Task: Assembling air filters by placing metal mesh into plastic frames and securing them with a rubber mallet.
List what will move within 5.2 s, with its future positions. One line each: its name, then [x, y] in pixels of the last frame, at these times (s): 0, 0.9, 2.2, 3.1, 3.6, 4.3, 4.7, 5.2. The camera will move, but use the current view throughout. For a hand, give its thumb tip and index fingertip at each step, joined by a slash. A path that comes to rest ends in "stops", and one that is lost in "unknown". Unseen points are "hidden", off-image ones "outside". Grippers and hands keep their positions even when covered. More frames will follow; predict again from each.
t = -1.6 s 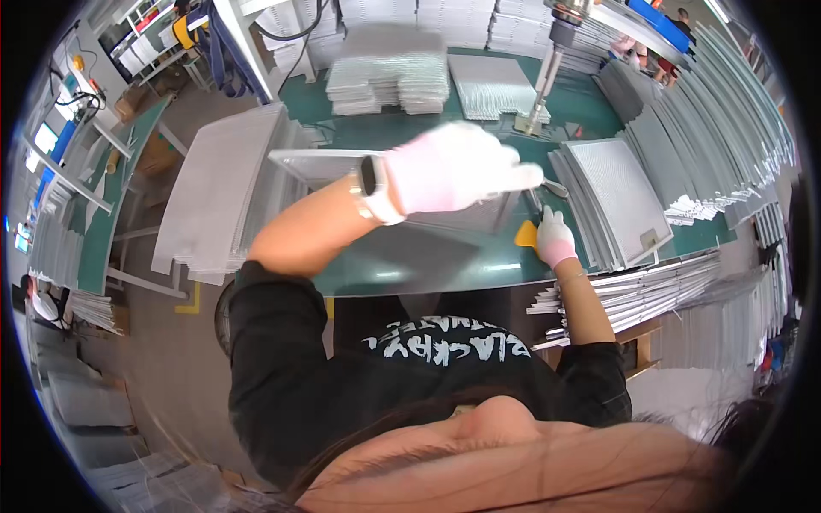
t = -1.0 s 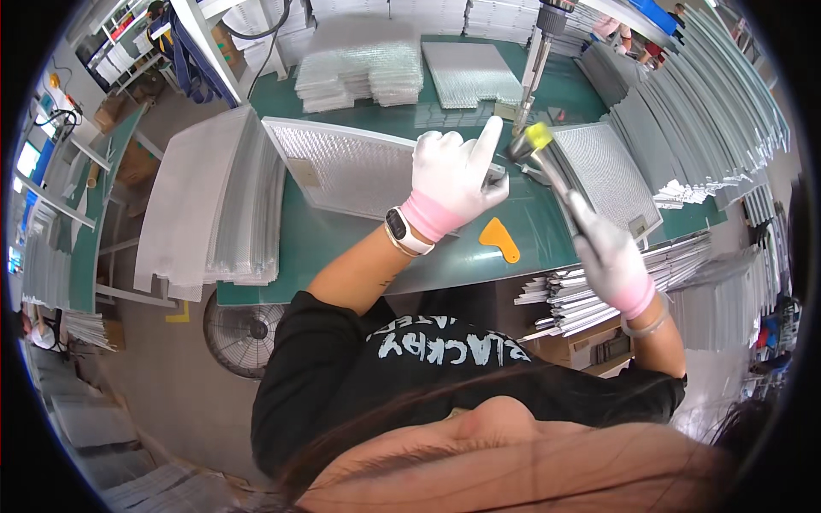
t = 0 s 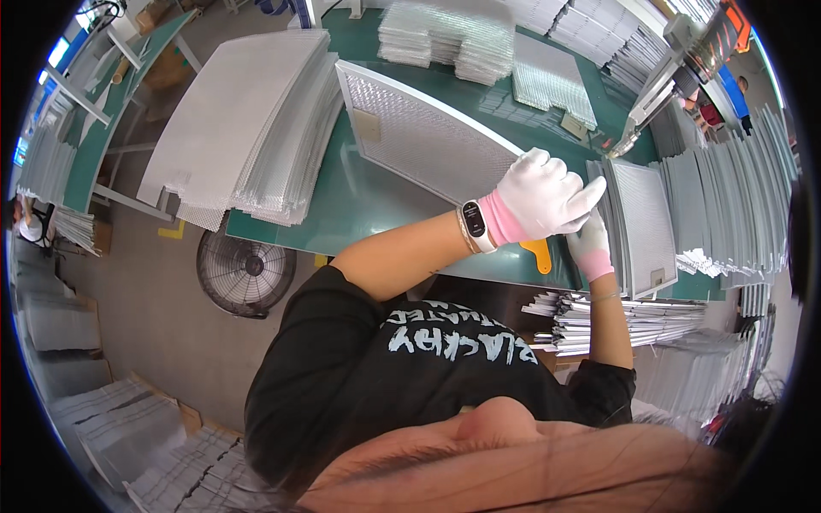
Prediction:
framed metal mesh filter: [436, 144] [495, 204] [645, 227] stops
fine notched mesh sheet: [224, 122] [224, 122] [224, 122] [425, 183] stops
coarse notched mesh sheet: [449, 19] [449, 19] [449, 19] [449, 19] [452, 13] [461, 11] [462, 1] [462, 0]
left hand: [581, 206]/[599, 180] [354, 72]/[400, 56] [179, 152]/[156, 137] [403, 173]/[392, 143] [412, 20]/[395, 7] outside [391, 31]/[397, 17] [392, 12]/[386, 0]
right hand: [569, 226]/[574, 202] [597, 241]/[606, 222] [632, 316]/[639, 313] [461, 193]/[453, 169] [475, 50]/[499, 41] [531, 31]/[553, 29] [506, 53]/[497, 44] [526, 43]/[533, 20]

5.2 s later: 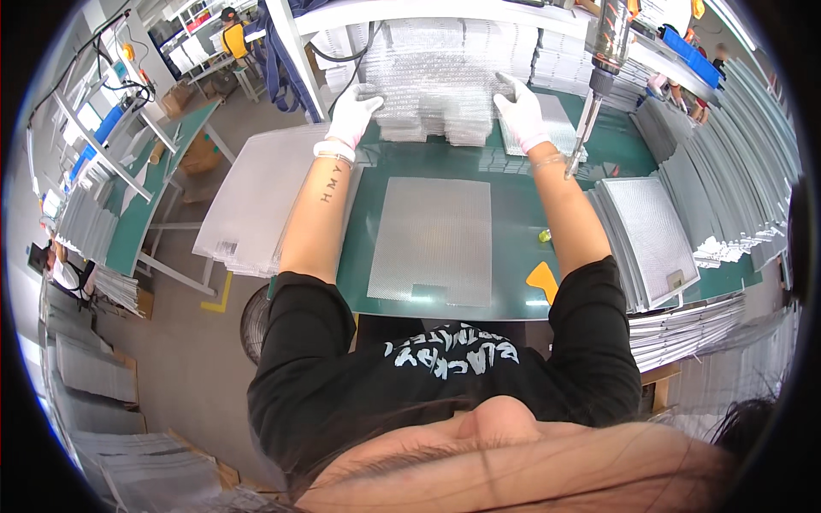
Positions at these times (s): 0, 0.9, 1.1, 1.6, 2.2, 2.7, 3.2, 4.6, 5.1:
coarse notched mesh sheet: [436, 74] [441, 108] [459, 127] [452, 208] [445, 217] [437, 238] [436, 241] [444, 236] [444, 236]
shiny notched mesh sheet: [552, 122] [552, 122] [552, 122] [552, 122] [552, 122] [552, 122] [552, 122] [537, 121] [552, 101]
left hand: [381, 98]/[376, 87] [409, 170]/[407, 147] [475, 132]/[472, 99] [484, 114]/[476, 90] [365, 239]/[359, 213] [395, 274]/[379, 240] [393, 277]/[381, 247] [402, 279]/[398, 249] [402, 276]/[398, 248]
right hand: [497, 99]/[499, 75] [529, 165]/[518, 135] [538, 194]/[527, 156] [545, 257]/[541, 213] [511, 274]/[521, 237] [480, 287]/[493, 258] [477, 289]/[489, 259] [527, 147]/[545, 144] [543, 114]/[571, 116]

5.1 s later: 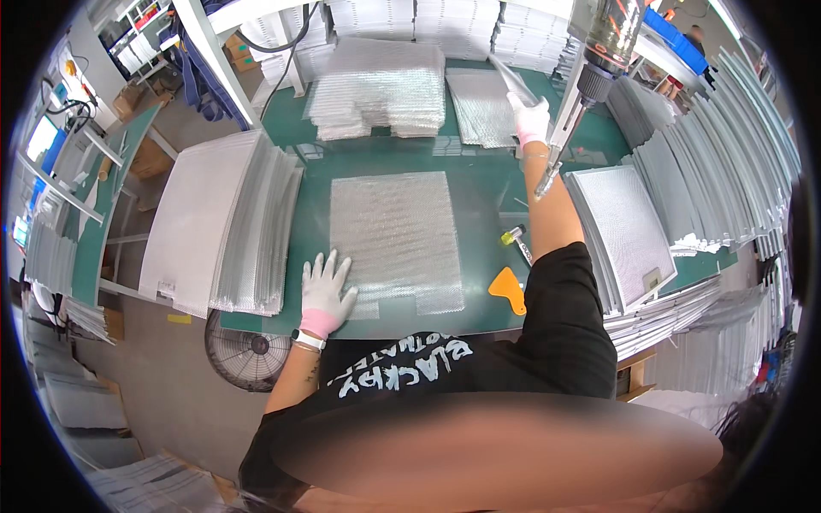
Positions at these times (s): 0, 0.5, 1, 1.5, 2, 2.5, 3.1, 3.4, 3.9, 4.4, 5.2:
shiny notched mesh sheet: [513, 83] [496, 104] [342, 156] [383, 222] [393, 237] [394, 239] [399, 260] [398, 262] [395, 270] [394, 275] [392, 275]
gray-green plastic latch: [530, 153] [530, 153] [530, 153] [530, 153] [530, 153] [530, 153] [534, 153] [420, 334] [414, 357] [413, 352] [405, 348]
left hand: [355, 290]/[347, 259] [359, 269]/[348, 258] [358, 232]/[347, 209] [357, 281]/[318, 238] [367, 287]/[342, 248] [362, 287]/[349, 244] [383, 369]/[382, 366] [379, 331]/[392, 330] [379, 339]/[394, 340] [381, 345]/[395, 345] [388, 347]/[405, 343]
right hand: [502, 98]/[534, 98] [533, 102]/[553, 89] [411, 258]/[436, 205] [457, 290]/[462, 254] [454, 295]/[460, 266] [502, 187]/[504, 178] [536, 168]/[537, 160] [440, 332]/[437, 327] [424, 352]/[417, 351] [424, 345]/[420, 346] [435, 335]/[429, 340]

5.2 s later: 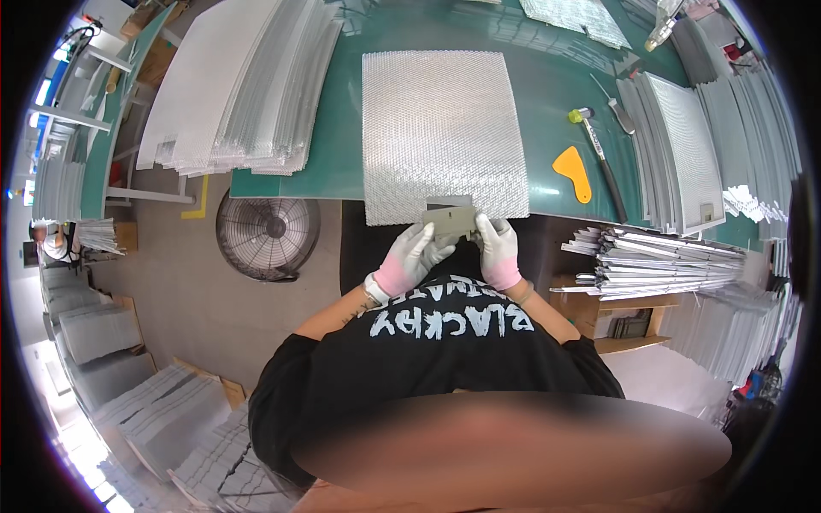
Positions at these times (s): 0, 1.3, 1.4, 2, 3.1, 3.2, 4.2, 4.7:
shiny notched mesh sheet: [443, 135] [465, 165] [464, 165] [465, 165] [476, 148] [475, 138] [464, 98] [464, 98]
gray-green plastic latch: [450, 222] [501, 240] [501, 241] [498, 242] [484, 221] [479, 205] [450, 154] [450, 154]
foldable silver frame strip: hidden hidden hidden hidden hidden hidden [514, 271] [530, 227]
left hand: [428, 221]/[447, 220] [486, 224]/[501, 179] [484, 224]/[500, 179] [480, 230]/[502, 184] [476, 195]/[497, 169] [471, 179]/[492, 155] [246, 177]/[303, 172] [437, 227]/[436, 203]
right hand: [482, 214]/[473, 220] [501, 223]/[493, 227] [501, 224]/[493, 229] [511, 222]/[501, 225] [453, 245]/[448, 250] [475, 249]/[473, 243] [694, 270]/[687, 258] [536, 128]/[529, 129]

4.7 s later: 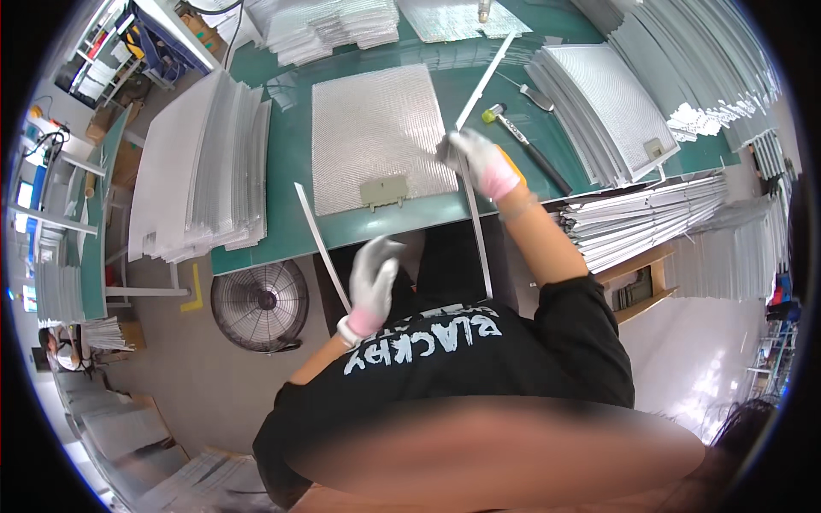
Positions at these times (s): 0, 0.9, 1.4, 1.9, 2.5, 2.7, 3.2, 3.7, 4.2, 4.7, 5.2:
shiny notched mesh sheet: [381, 137] [357, 115] [359, 136] [352, 133] [359, 97] [317, 83] outside [363, 33] [351, 40] [372, 113] [359, 123]
gray-green plastic latch: [384, 191] [363, 162] [377, 185] [373, 177] [399, 189] [376, 211] [355, 71] [386, 138] [380, 149] [392, 185] [376, 181]
foldable silver frame strip: [477, 231] [456, 207] [476, 218] [475, 217] [497, 228] [490, 226] [482, 117] [491, 101] [492, 112] [493, 94] [486, 108]
left hand: [389, 257]/[384, 236] [425, 143]/[432, 135] [435, 159]/[454, 152] [299, 188]/[302, 175] [304, 227]/[284, 192] [274, 249]/[264, 232] [232, 111]/[225, 78] [315, 154]/[309, 133] [271, 111]/[263, 99] [299, 158]/[292, 128] [268, 131]/[260, 122]
right hand: [453, 140]/[448, 143] [456, 224]/[458, 192] [437, 141]/[438, 129] [442, 148]/[440, 149] [482, 153]/[473, 136] [470, 166]/[461, 132] [470, 38]/[477, 38] [466, 119]/[462, 97] [491, 54]/[485, 45] [479, 104]/[471, 80] [497, 56]/[521, 24]

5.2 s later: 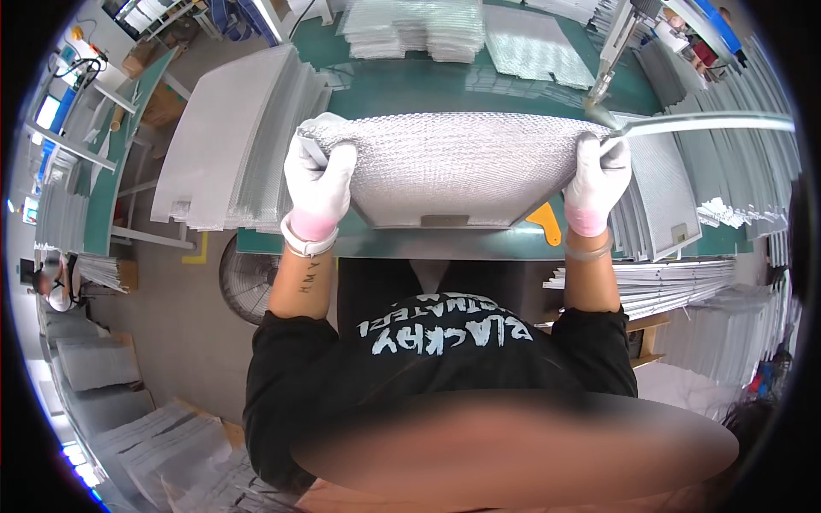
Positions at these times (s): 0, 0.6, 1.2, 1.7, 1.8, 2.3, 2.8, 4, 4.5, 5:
shiny notched mesh sheet: [452, 171] [453, 179] [426, 204] [419, 190] [420, 189] [418, 185] [414, 188] [428, 192] [433, 193] [438, 158]
gray-green plastic latch: [444, 221] [443, 233] [420, 255] [407, 252] [408, 251] [407, 250] [406, 251] [416, 248] [427, 237] hidden
foldable silver frame strip: [562, 186] [559, 198] [546, 223] [534, 221] [535, 220] [535, 220] [533, 224] [542, 217] [538, 214] [311, 125]
left hand: [347, 142]/[342, 132] [353, 150]/[349, 130] [358, 152]/[317, 123] [357, 125]/[289, 99] [361, 123]/[300, 99] [328, 122]/[305, 102] [329, 124]/[304, 102] [323, 128]/[309, 109] [332, 134]/[318, 109] [509, 115]/[543, 110]
right hand: [578, 131]/[606, 106] [595, 148]/[562, 107] [513, 162]/[469, 137] [495, 146]/[433, 106] [494, 143]/[432, 103] [489, 136]/[423, 99] [488, 137]/[424, 103] [374, 131]/[365, 109] [373, 137]/[379, 105] [576, 216]/[583, 202]

